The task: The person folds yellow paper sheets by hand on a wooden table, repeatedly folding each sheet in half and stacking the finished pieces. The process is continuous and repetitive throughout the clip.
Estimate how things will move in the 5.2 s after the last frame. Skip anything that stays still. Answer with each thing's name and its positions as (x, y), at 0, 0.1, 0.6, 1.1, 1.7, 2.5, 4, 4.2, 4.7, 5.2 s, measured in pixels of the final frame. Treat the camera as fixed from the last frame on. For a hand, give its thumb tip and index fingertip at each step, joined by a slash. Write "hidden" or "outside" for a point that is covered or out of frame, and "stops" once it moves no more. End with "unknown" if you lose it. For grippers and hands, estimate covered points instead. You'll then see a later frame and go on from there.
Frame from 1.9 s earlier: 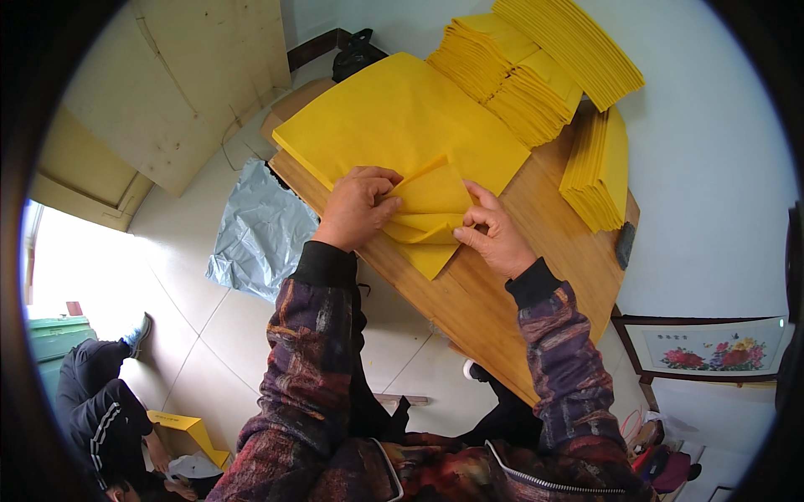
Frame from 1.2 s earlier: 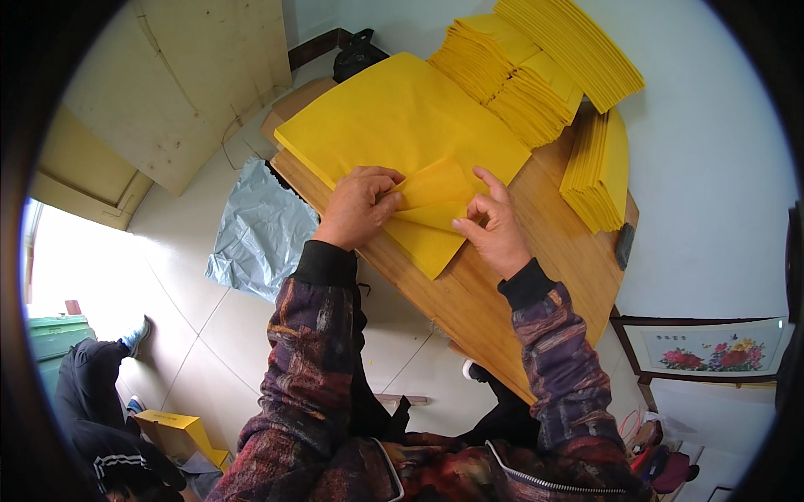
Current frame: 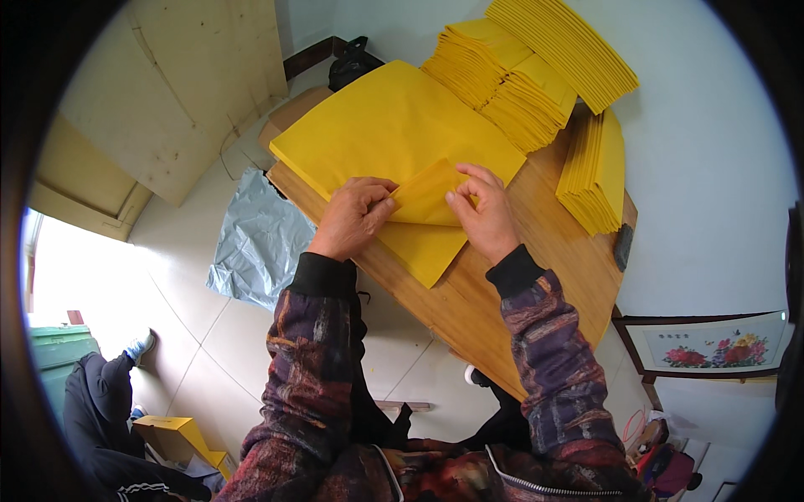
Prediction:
large yellow paper sheets: (404, 157) (405, 156) (420, 161) (414, 163) (408, 157) (405, 159) (403, 159) (403, 159) (413, 154) (422, 161)
left hand: (391, 203)/(387, 205) (392, 201)/(387, 203) (378, 211)/(372, 200) (377, 211)/(368, 204) (391, 209)/(387, 205) (394, 208)/(392, 204) (398, 225)/(396, 202) (399, 217)/(394, 204) (390, 204)/(383, 197) (373, 199)/(371, 193)
right hand: (451, 197)/(461, 201) (453, 194)/(461, 197) (519, 245)/(523, 245) (610, 258)/(613, 256) (499, 239)/(505, 235) (450, 212)/(463, 208) (457, 190)/(459, 191) (467, 179)/(467, 176) (470, 277)/(468, 262) (611, 259)/(620, 253)

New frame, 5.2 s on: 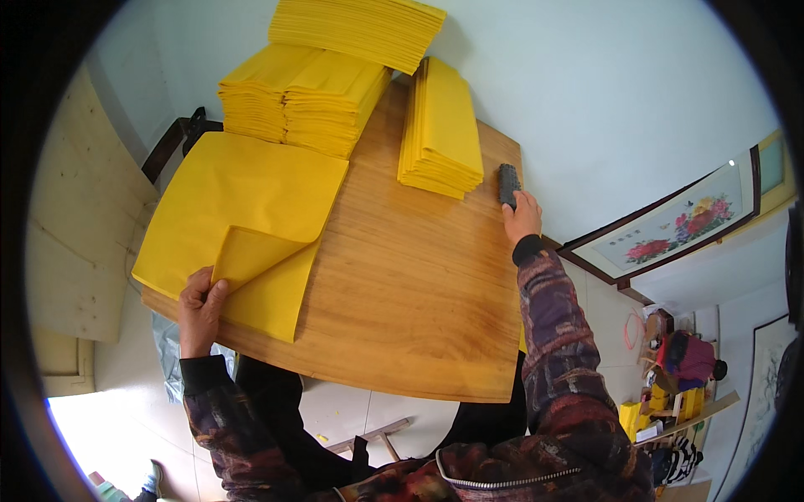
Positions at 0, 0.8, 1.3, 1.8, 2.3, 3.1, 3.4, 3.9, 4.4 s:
large yellow paper sheets: (250, 222) (224, 233) (225, 234) (225, 231) (223, 228) (225, 229) stops
left hand: (222, 282)/(222, 275) (233, 272)/(234, 273) (232, 273)/(228, 277) (234, 272)/(230, 275) (232, 274)/(221, 287) (237, 277)/(231, 272) (237, 277)/(231, 273) (234, 302)/(234, 283) (240, 311)/(238, 282)
right hand: (506, 207)/(514, 195) (353, 314)/(331, 298) (315, 294)/(304, 291) (307, 287)/(303, 283) (294, 270)/(305, 267) (314, 310)/(298, 301) (313, 295)/(300, 292) (305, 292)/(308, 280) (310, 288)/(306, 282)

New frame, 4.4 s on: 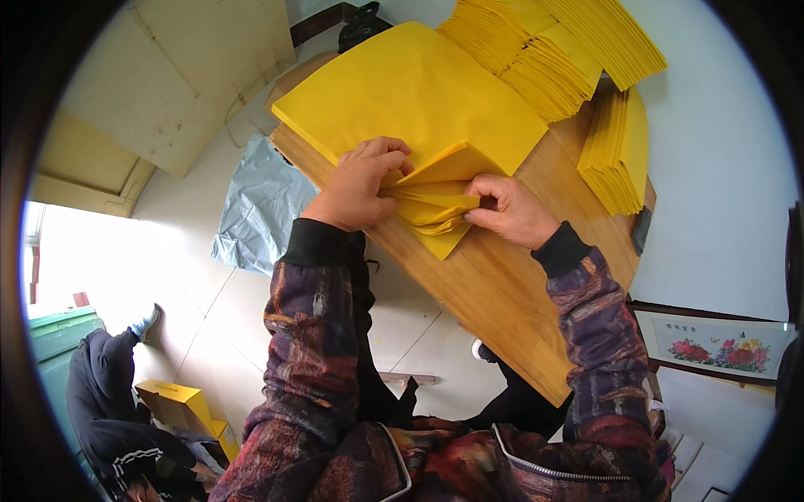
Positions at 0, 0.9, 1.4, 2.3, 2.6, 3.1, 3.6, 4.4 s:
left hand: (388, 201)/(403, 173) (396, 158)/(395, 149) (402, 163)/(402, 151) (400, 161)/(397, 149) (399, 157)/(397, 145) (401, 156)/(395, 144) (399, 157)/(396, 146) (412, 171)/(403, 157)
right hand: (470, 217)/(469, 210) (478, 238)/(470, 219) (473, 221)/(471, 213) (482, 246)/(480, 218) (472, 229)/(469, 222) (476, 224)/(477, 220) (475, 222)/(480, 222) (475, 147)/(481, 147)

